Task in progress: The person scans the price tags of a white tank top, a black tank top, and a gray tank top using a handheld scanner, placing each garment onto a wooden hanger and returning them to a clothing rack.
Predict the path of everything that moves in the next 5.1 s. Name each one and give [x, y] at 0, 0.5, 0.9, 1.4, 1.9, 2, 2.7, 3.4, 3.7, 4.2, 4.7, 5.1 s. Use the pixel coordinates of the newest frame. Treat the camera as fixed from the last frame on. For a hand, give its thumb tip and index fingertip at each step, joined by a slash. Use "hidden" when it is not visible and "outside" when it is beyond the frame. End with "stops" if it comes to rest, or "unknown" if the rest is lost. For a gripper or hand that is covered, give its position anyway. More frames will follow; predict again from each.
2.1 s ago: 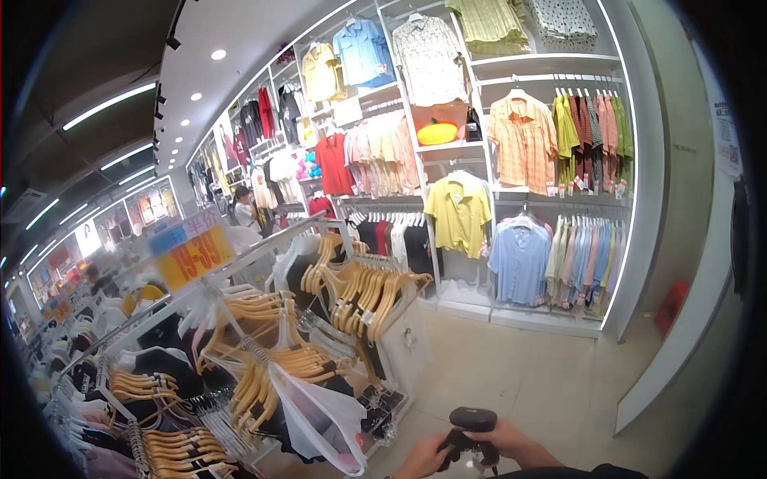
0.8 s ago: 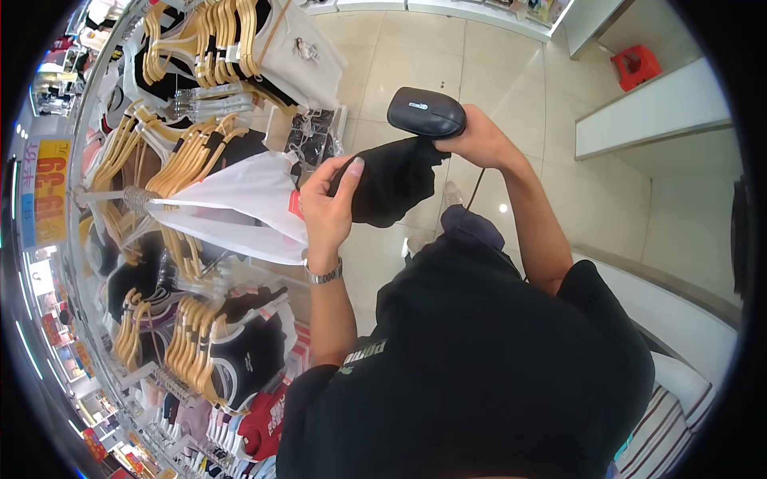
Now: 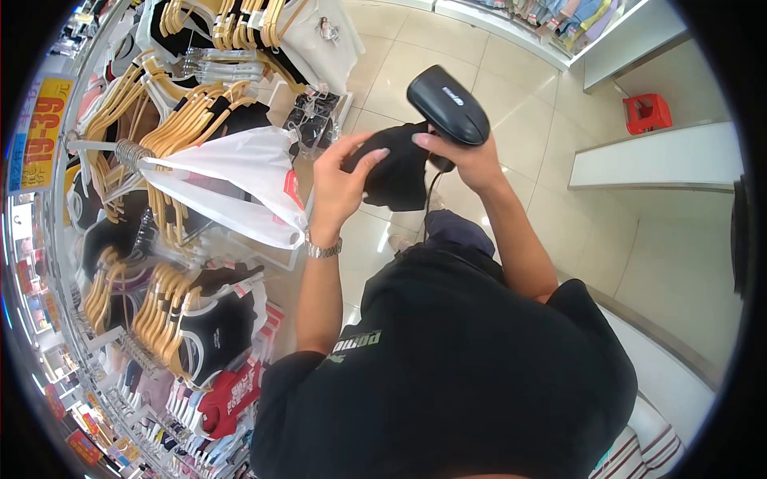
black handheld barcode scanner: [447, 110] [512, 67] [519, 40] [526, 21] [498, 20] [495, 21] [457, 44] [399, 18] [391, 9] outside outside outside
black tank top: [393, 168] [444, 104] [461, 67] [453, 56] [466, 36] [464, 35] [429, 27] [374, 16] [356, 19] [338, 9] [347, 3] [353, 6]
left hand: [382, 151]/[375, 138] [389, 121]/[390, 109] [412, 69]/[413, 74] [401, 60]/[393, 65] [480, 59]/[469, 52] [481, 54]/[470, 53] outside/[448, 2] outside [325, 3]/[343, 6] [292, 18]/[307, 20] outside/[303, 2] [286, 7]/[290, 20]
right hand: [419, 142]/[429, 124] [490, 82]/[497, 71] [502, 46]/[509, 42] [511, 26]/[514, 23] [491, 36]/[487, 25] [490, 36]/[486, 28] [449, 44]/[442, 48] [390, 26]/[393, 26] [387, 22]/[386, 19] outside outside outside

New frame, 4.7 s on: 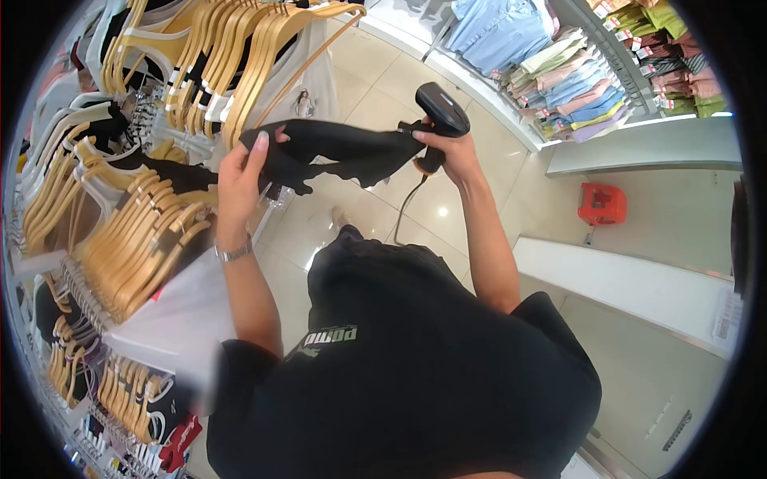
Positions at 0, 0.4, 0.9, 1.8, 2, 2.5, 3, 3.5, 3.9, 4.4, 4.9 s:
black handheld barcode scanner: [441, 115] [469, 124] [440, 98] [471, 30] [480, 24] [498, 36] [491, 229] [452, 20] [433, 39] outside outside
black tank top: [342, 148] [350, 169] [349, 138] [393, 90] [405, 93] [403, 97] [410, 104] [440, 100] [442, 112] [425, 57] [443, 51]
left hand: [263, 132]/[283, 134] [258, 145]/[261, 158] [279, 137]/[279, 134] [312, 135]/[310, 136] [317, 140]/[314, 143] [310, 133]/[301, 139] [395, 71]/[368, 50] [447, 86]/[416, 50] [437, 91]/[402, 59] [365, 112]/[358, 112] [349, 68]/[339, 66]
right hand: [418, 137]/[425, 120] [443, 140]/[453, 122] [436, 112]/[431, 100] [471, 54]/[463, 38] [482, 49]/[474, 35] [503, 71]/[472, 46] [508, 203]/[479, 219] [462, 50]/[437, 31] [442, 74]/[426, 52] [462, 9]/outside outside

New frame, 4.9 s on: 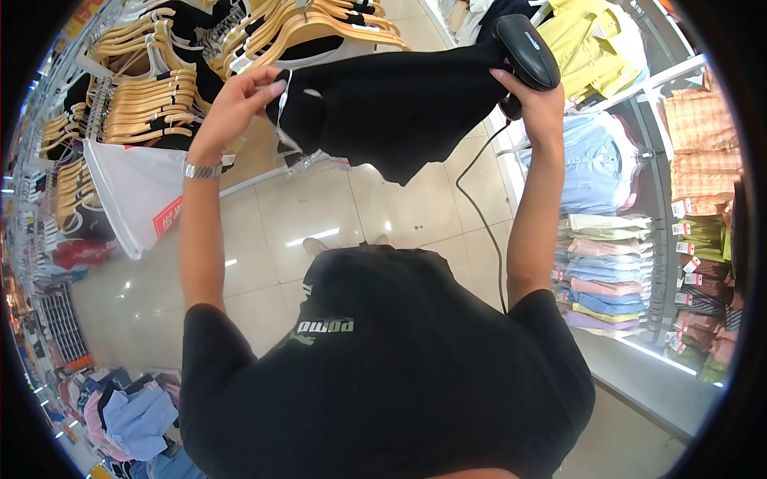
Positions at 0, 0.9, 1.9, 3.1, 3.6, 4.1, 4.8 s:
black handheld barcode scanner: [525, 55] [476, 110] [369, 200] [398, 206] [393, 187] [392, 126] [326, 129]
black tank top: [386, 110] [414, 188] [330, 163] [384, 221] [379, 215] [364, 186] [312, 186]
left hand: [281, 84]/[286, 80] [360, 196]/[369, 212] [311, 165]/[319, 170] [384, 241]/[366, 246] [388, 260]/[384, 258] [363, 252]/[362, 246] [306, 189]/[319, 179]
right hand: [496, 75]/[509, 60] [460, 127]/[464, 119] [365, 221]/[374, 217] [390, 208]/[392, 216] [386, 200]/[386, 201] [386, 146]/[374, 130] [331, 174]/[307, 116]

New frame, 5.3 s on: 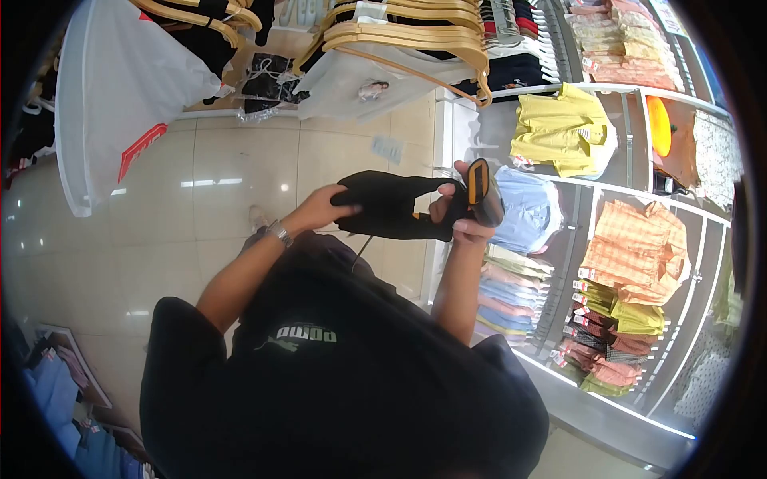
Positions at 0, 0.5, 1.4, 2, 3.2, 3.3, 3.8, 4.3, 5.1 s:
black handheld barcode scanner: [482, 194] [468, 204] [447, 233] [445, 242] [453, 259] [454, 257] [457, 256] [469, 262] [462, 198]
black tank top: [389, 205] [367, 192] [376, 224] [381, 222] [384, 209] [385, 207] [384, 227] [395, 231] [371, 178]
left hand: [359, 210]/[351, 193] [309, 158]/[306, 162] [331, 203]/[335, 207] [366, 254]/[363, 248] [356, 165]/[372, 168] [360, 163]/[378, 168] [370, 214]/[382, 212] [392, 206]/[398, 202] [356, 140]/[361, 130]
right hand: [461, 228]/[462, 160] [443, 235]/[449, 178] [429, 255]/[426, 216] [446, 260]/[428, 230] [461, 280]/[450, 245] [461, 281]/[450, 245] [464, 280]/[449, 242] [463, 276]/[457, 243] [435, 202]/[446, 182]

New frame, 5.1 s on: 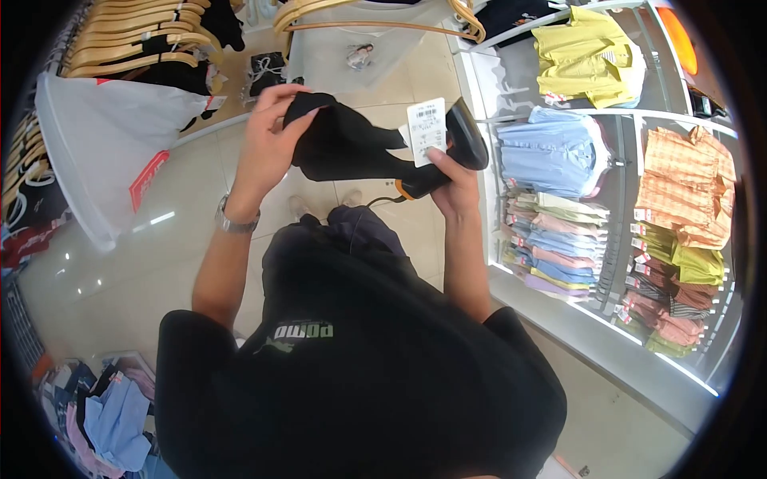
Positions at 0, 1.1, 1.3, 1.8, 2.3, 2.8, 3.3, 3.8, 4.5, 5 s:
black handheld barcode scanner: [461, 141] [446, 130] [460, 120] [431, 120] [513, 76] [502, 8] [495, 8] [481, 7] outside [532, 6]
black tank top: [345, 144] [311, 153] [316, 143] [317, 127] [282, 134] [358, 67] [430, 22] [412, 17] [423, 15] [416, 20]
left hand: [312, 109]/[318, 98] [206, 124]/[224, 145] [210, 114]/[223, 130] [265, 113]/[240, 136] [288, 116]/[282, 134] [346, 63]/[339, 57] outside/[408, 2] outside outside outside
right hand: [429, 153]/[439, 128] [415, 152]/[425, 122] [428, 139]/[439, 110] [411, 150]/[415, 127] [493, 92]/[496, 76] [512, 20]/outside [504, 22]/outside [497, 21]/outside [486, 4]/outside [523, 23]/[508, 4]

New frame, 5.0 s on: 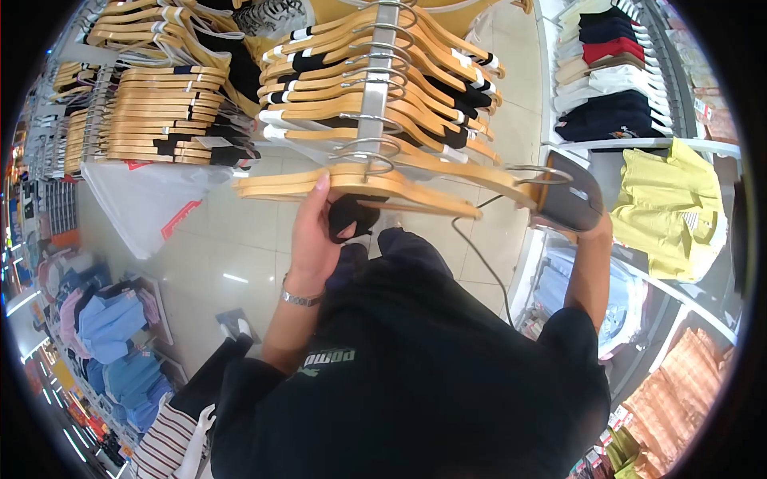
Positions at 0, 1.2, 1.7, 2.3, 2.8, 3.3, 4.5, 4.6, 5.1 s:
black handheld barcode scanner: [569, 192] [478, 375] [440, 405] [446, 316] [323, 309] [386, 308] [439, 325] stops
black tank top: [352, 217] [277, 359] [259, 408] [252, 418] [261, 363] [287, 353] [318, 332] stops
wooden hanger: [497, 182] [414, 367] [370, 401] [357, 370] [342, 335] [254, 272] [262, 264] [265, 268] [264, 271]
left hand: [316, 178]/[345, 175] [252, 344]/[269, 345] [253, 394]/[251, 391] [223, 404]/[215, 400] [228, 398]/[219, 390] [206, 359]/[207, 352] [233, 319]/[233, 312] stops
right hand: [536, 220]/[533, 181] [440, 384]/[434, 359] [405, 404]/[413, 392] [432, 325]/[437, 298] [323, 317]/[309, 305] [378, 318]/[374, 296] [422, 332]/[433, 307] [424, 328]/[434, 303] [422, 330]/[428, 307]

